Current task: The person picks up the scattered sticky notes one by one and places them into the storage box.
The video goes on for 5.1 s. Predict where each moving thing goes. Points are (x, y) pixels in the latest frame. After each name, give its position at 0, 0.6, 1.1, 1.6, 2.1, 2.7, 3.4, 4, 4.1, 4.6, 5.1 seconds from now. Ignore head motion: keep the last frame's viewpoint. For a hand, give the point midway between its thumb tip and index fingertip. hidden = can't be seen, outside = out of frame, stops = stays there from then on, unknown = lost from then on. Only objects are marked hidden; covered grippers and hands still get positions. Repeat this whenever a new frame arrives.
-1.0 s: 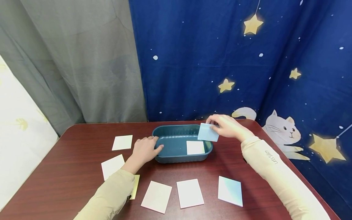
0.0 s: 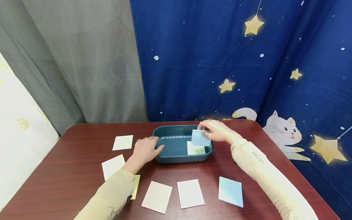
light blue sticky note pad: (201, 138) (199, 141) (197, 145) (197, 146) (196, 145) (195, 148) stops
right hand: (197, 131) (194, 135) (192, 138) (191, 140) (191, 138) (188, 141) (189, 143) (190, 143) stops

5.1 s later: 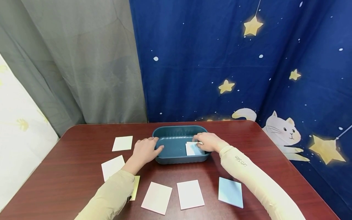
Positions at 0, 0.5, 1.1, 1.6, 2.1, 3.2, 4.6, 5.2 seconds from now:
right hand: (192, 143) (194, 143) (196, 143) (200, 143) (202, 144) (213, 149) (220, 160) (221, 170)

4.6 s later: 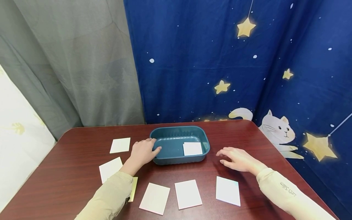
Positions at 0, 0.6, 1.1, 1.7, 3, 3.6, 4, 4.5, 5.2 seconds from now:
right hand: (216, 159) (217, 169) (218, 176) (218, 182) (217, 188) (216, 190) (217, 190) (216, 191) (217, 193)

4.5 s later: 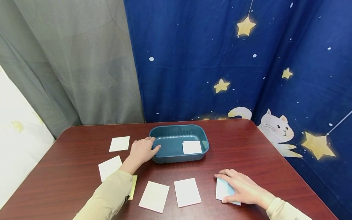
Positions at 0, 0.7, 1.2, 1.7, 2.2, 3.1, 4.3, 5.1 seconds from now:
light blue sticky note pad: (228, 190) (228, 190) (227, 185) (225, 177) (222, 167) (217, 156) (206, 142) (198, 139)
right hand: (215, 189) (216, 191) (215, 188) (214, 179) (211, 170) (206, 157) (196, 143) (190, 141)

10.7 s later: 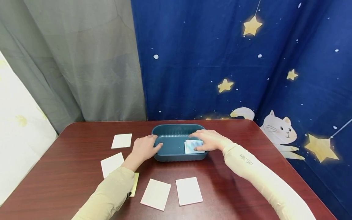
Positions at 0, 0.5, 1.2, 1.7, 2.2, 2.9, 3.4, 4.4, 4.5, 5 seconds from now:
right hand: (189, 143) (189, 142) (191, 144) (193, 146) (196, 149) (198, 155) (197, 160) (193, 171) (192, 172) (189, 178)

